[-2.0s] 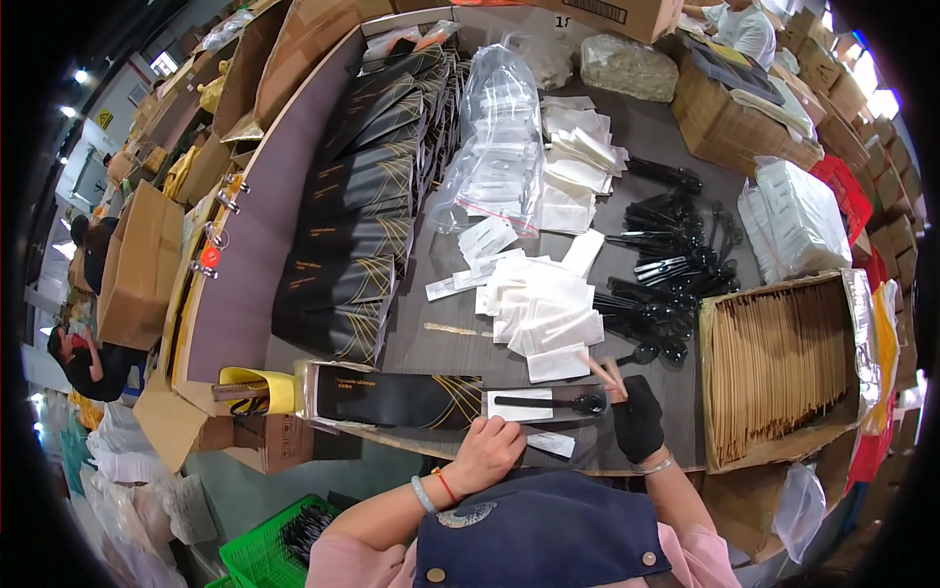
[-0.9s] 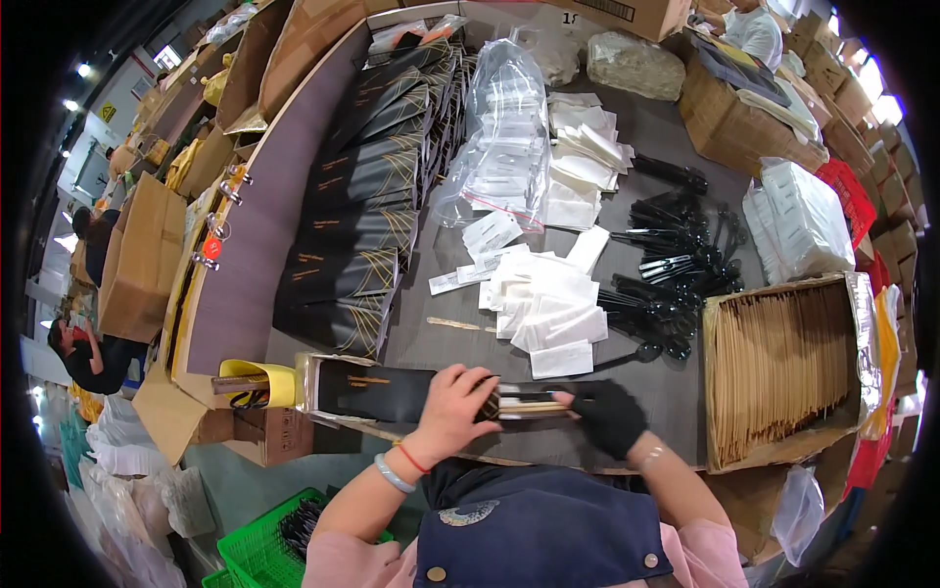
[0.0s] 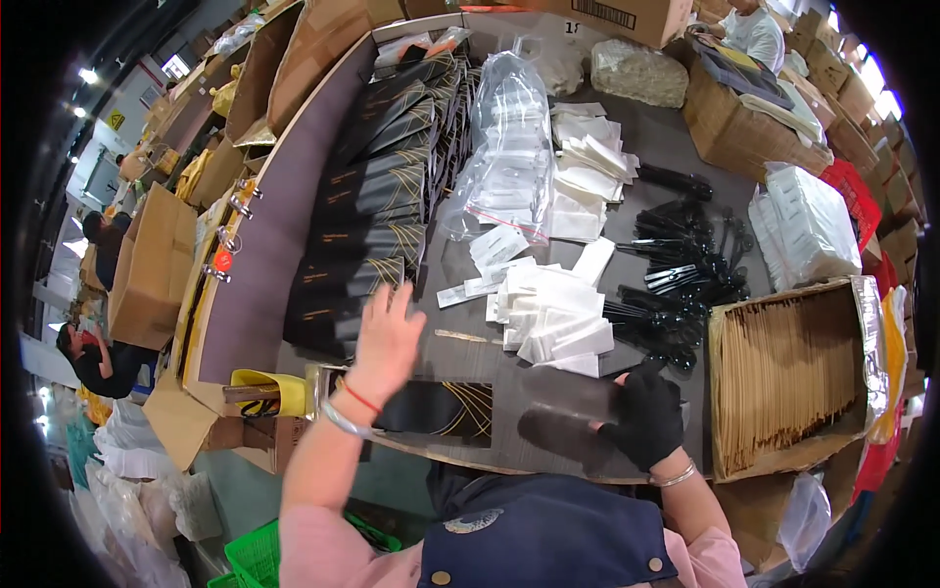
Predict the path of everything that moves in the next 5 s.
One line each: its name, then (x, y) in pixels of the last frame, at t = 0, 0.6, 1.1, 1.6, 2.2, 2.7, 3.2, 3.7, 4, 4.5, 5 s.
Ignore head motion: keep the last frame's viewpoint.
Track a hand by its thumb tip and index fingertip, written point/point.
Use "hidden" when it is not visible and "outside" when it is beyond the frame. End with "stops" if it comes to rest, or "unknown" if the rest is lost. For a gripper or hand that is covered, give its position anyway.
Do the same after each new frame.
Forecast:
curved metal loading scoop: (573, 394) (535, 419) (550, 416) stops
pair of wooden chopsticks: hidden hidden hidden hidden hidden (768, 386) (716, 390) (630, 341) (639, 340) (576, 380) (535, 422)
folded white napkin: (574, 363) (574, 363) (574, 363) (574, 363) (574, 363) (574, 363) (574, 363) (554, 362) (546, 415) (540, 420) (518, 411)
small white sachet: (458, 294) (458, 294) (471, 292) (463, 290) (451, 323) (554, 368) (572, 363) (556, 393) (546, 412) (542, 427) hidden
left hand: (430, 353)/(433, 333) (497, 416)/(461, 366) (453, 309)/(445, 290) (438, 305)/(437, 302) (428, 335)/(428, 331) (529, 376)/(526, 371) (544, 381)/(543, 368) (534, 380)/(531, 358) (518, 421)/(524, 398) (503, 458)/(517, 429) (495, 439)/(496, 391)
right hand: (598, 428)/(621, 388) (543, 445)/(566, 406) (772, 355)/(790, 343) (783, 343)/(805, 343) (792, 373)/(800, 369) (760, 403)/(768, 399) (702, 399)/(697, 396) (660, 373)/(666, 364) (669, 377)/(677, 367) (587, 419)/(590, 409) (579, 425)/(566, 407)

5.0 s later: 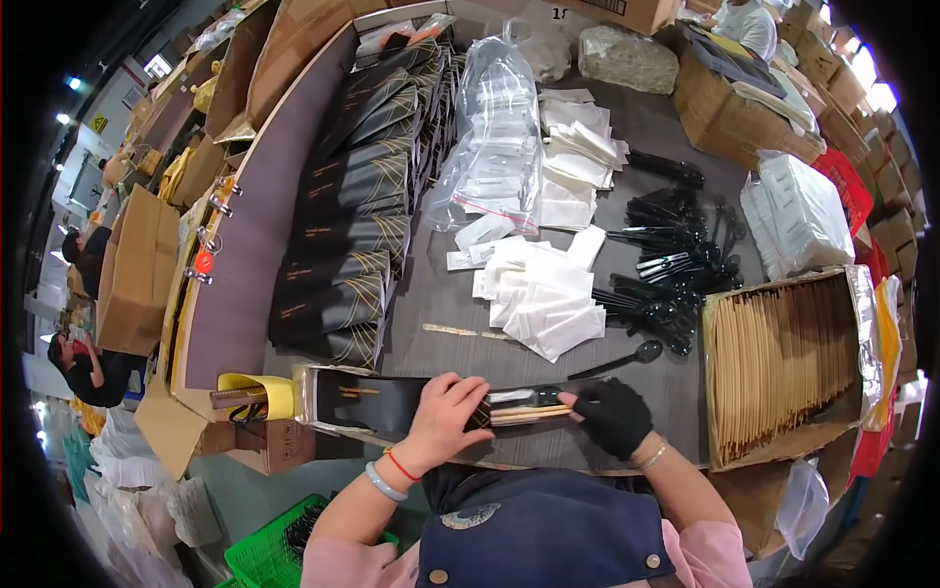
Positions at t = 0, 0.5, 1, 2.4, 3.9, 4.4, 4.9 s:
curved metal loading scoop: (536, 401) (604, 389) (556, 389) (555, 409) stops
black and gold cutlery pouch: (402, 404) (427, 402) (340, 322) stops
small white sachet: hidden hidden hidden (444, 265) (401, 274) (396, 325) (441, 355)
left hand: (489, 433)/(489, 385) (509, 420)/(533, 390) (435, 366)/(426, 339) (433, 278)/(432, 262) (385, 288)/(389, 276) (384, 338)/(381, 342) (436, 371)/(430, 370)
right hand: (574, 416)/(560, 399) (538, 427)/(547, 398) (588, 425)/(608, 384) (754, 443)/(758, 442) outside (781, 382)/(787, 374) (780, 383)/(796, 369)

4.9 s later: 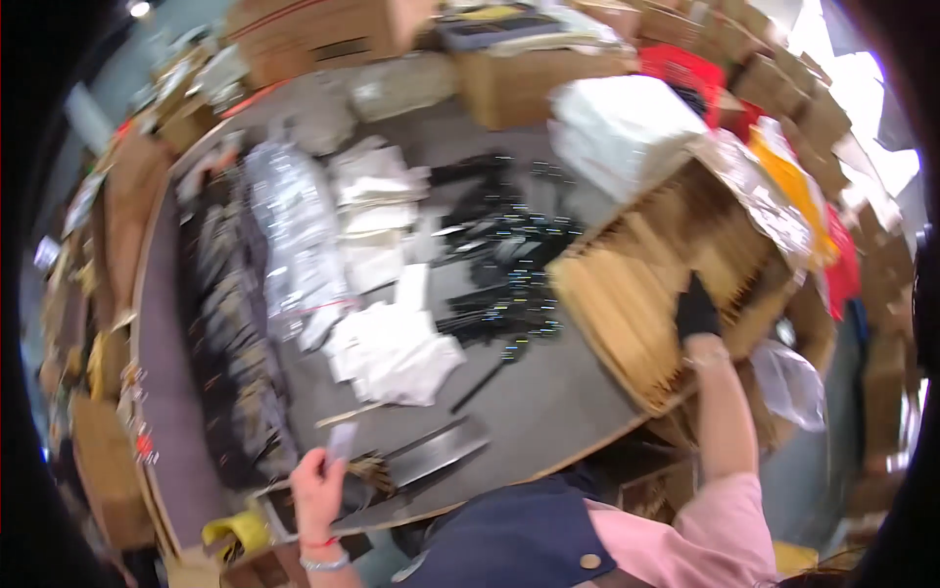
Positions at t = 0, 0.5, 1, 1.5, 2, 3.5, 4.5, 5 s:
curved metal loading scoop: (436, 451) (436, 451) (436, 451) (436, 451) (436, 451) (405, 467) (422, 449) (421, 444)
black and gold cutlery pouch: (350, 490) (350, 490) (350, 490) (350, 490) (333, 496) (247, 455) stops
black and gold cutlery pouch: hidden hidden hidden hidden hidden (301, 500) (327, 484) (327, 484)
pair of wooden chopsticks: (679, 262) (495, 338) (471, 363) (487, 377) (447, 453) hidden hidden hidden
black plastic spoon: (491, 375) (491, 375) (479, 383) (458, 433) (430, 443) hidden hidden hidden
folded white napkin: hidden (442, 369) (440, 453) (441, 454) (431, 461) hidden hidden hidden
small white sachet: (341, 442) (431, 377) (430, 460) (436, 451) hidden hidden hidden hidden
handful of white sachets: hidden hidden hidden hidden hidden hidden (315, 249) (344, 264)
clear zip bag of sachets: (297, 240) (297, 240) (297, 240) (297, 240) (297, 240) (297, 240) (300, 233) (315, 224)
left hand: (344, 458)/(339, 459) (431, 399)/(415, 382) (425, 475)/(417, 451) (438, 500)/(431, 471) (413, 489)/(386, 454) (405, 468)/(356, 445) (329, 236)/(310, 248) (348, 242)/(338, 243)
right hand: (689, 295)/(699, 272) (532, 373)/(531, 363) (515, 386)/(529, 368) (504, 415)/(508, 411) (493, 435)/(474, 427) (456, 477)/(440, 437) (484, 422)/(484, 393) (487, 421)/(486, 391)

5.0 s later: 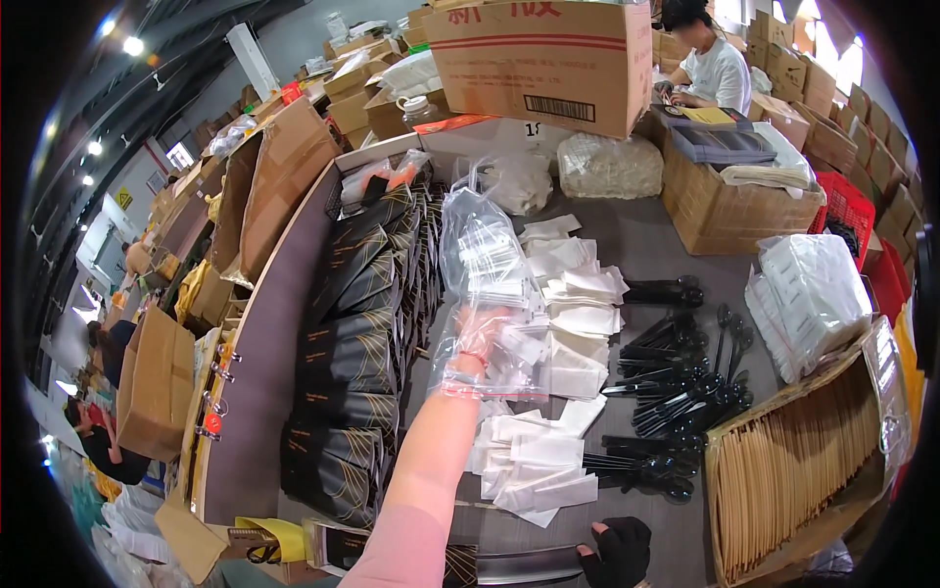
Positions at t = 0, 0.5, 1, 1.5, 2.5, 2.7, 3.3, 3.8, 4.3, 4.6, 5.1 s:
curved metal loading scoop: (532, 566) (529, 570) (534, 574) (534, 574) (534, 574) (534, 574) (534, 574) (534, 574) (518, 577) (535, 562) (514, 580)
black and gold cutlery pouch: (451, 564) (451, 564) (451, 564) (451, 564) (451, 564) (451, 564) (451, 564) (399, 569) (411, 568) (346, 513) (322, 498)
black and gold cutlery pouch: hidden hidden hidden hidden hidden hidden hidden hidden hidden (416, 565) (396, 550)
pair of wooden chopsticks: hidden hidden hidden hidden (638, 438) (613, 445) (602, 519) (528, 563) hidden hidden hidden
black plastic spoon: hidden hidden hidden hidden hidden hidden (545, 555) (525, 552) hidden hidden hidden
folded white napkin: hidden hidden hidden hidden (562, 486) (565, 498) (531, 554) (516, 554) hidden hidden hidden
small white sachet: hidden hidden hidden (473, 449) (540, 499) (556, 510) (525, 565) hidden hidden hidden hidden
handful of white sachets: (507, 341) (485, 385) (468, 439) (460, 442) stops
clear zip bag of sachets: (492, 291) (477, 295) (473, 314) stops
left hand: (517, 318)/(504, 312) (481, 345)/(477, 329) (453, 435)/(432, 410) (471, 468)/(463, 450) (546, 503)/(548, 490) (550, 518)/(550, 512) outside/(513, 570) (496, 581)/(496, 545) (503, 573)/(527, 555) (414, 532)/(424, 521) (486, 558)/(444, 519)
right hand: (587, 549)/(602, 526) (583, 553)/(598, 530) (615, 542)/(625, 521) (785, 487)/(798, 477) (654, 487)/(667, 474) (648, 476)/(661, 454) (595, 555)/(600, 545) (562, 567)/(551, 553) (537, 581)/(547, 548) (584, 568)/(600, 531) (573, 581)/(582, 544)

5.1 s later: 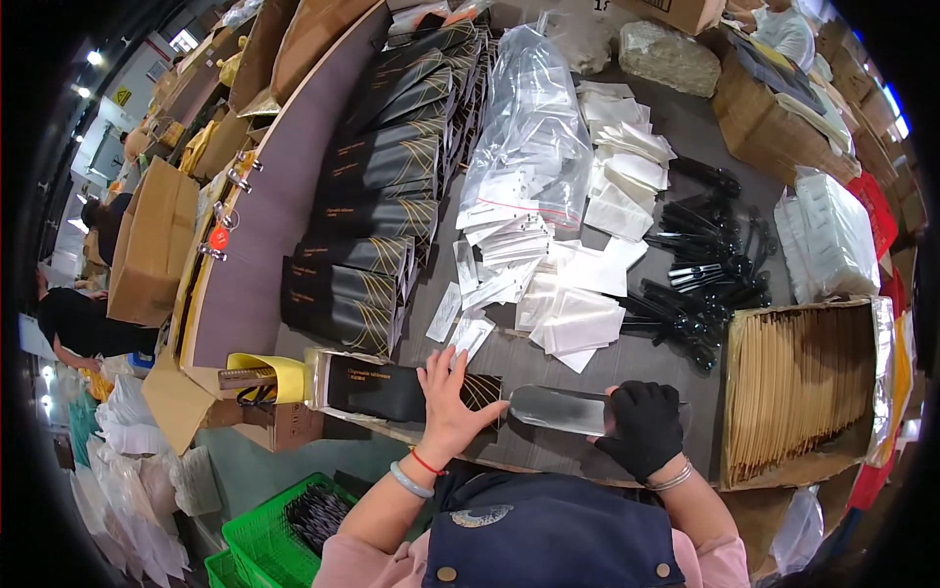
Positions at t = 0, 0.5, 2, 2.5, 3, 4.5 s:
black and gold cutlery pouch: (405, 391) (403, 394) (403, 394) (410, 395) (439, 393) (338, 315)
pair of wooden chopsticks: hidden hidden (643, 380) (551, 414) hidden hidden
black plastic spoon: hidden hidden (633, 387) (545, 399) hidden hidden
folded white napkin: hidden hidden (557, 409) (534, 417) hidden hidden
small white sachet: (476, 338) (476, 335) (546, 413) hidden hidden hidden
left hand: (502, 406)/(463, 355) (474, 356)/(465, 343) (516, 449)/(533, 417) (498, 433)/(504, 386) (522, 423)/(554, 384) (481, 347)/(470, 334)
right hand: (594, 442)/(610, 396) (668, 391)/(690, 368) (660, 406)/(670, 380) (589, 425)/(580, 405) (549, 431)/(560, 404) (733, 390)/(755, 376)

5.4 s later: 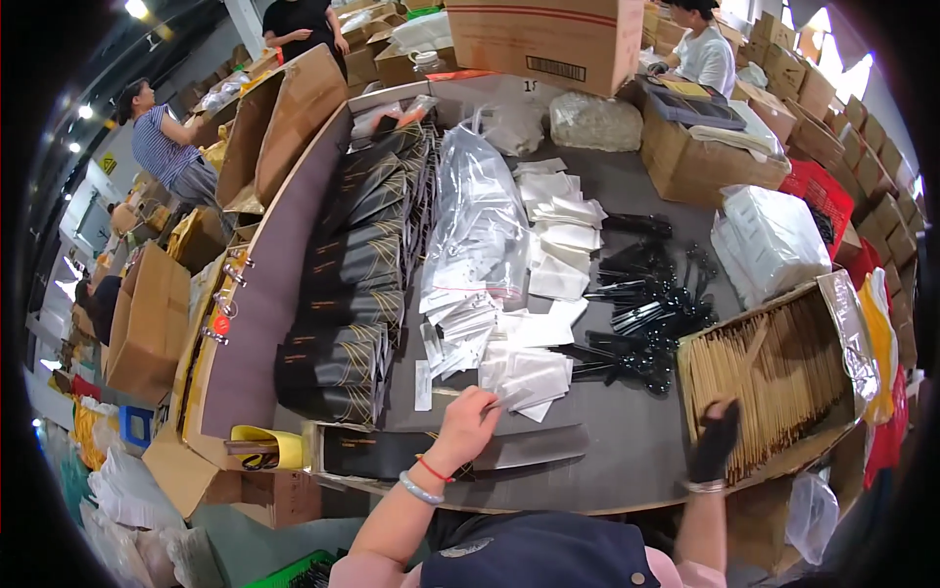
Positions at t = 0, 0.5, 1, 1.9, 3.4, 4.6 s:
black and gold cutlery pouch: (391, 454) (391, 454) (391, 454) (391, 454) (416, 458) (421, 458)
pair of wooden chopsticks: (746, 360) (609, 340) (643, 353) (596, 395) (526, 449) (546, 443)
black plastic spoon: hidden hidden hidden (571, 418) (523, 430) (525, 430)
folded white napkin: hidden (535, 396) (526, 423) (538, 437) (522, 448) hidden
small white sachet: (507, 397) hidden hidden (565, 490) hidden hidden
left hand: (498, 410)/(495, 403) (519, 412)/(519, 391) (518, 434)/(513, 426) (546, 497)/(543, 489) (506, 469)/(516, 429) (504, 468)/(522, 433)
right hand: (723, 406)/(716, 401) (631, 379)/(645, 361) (644, 395)/(658, 377) (608, 436)/(617, 412) (545, 455)/(543, 442) (585, 434)/(585, 430)

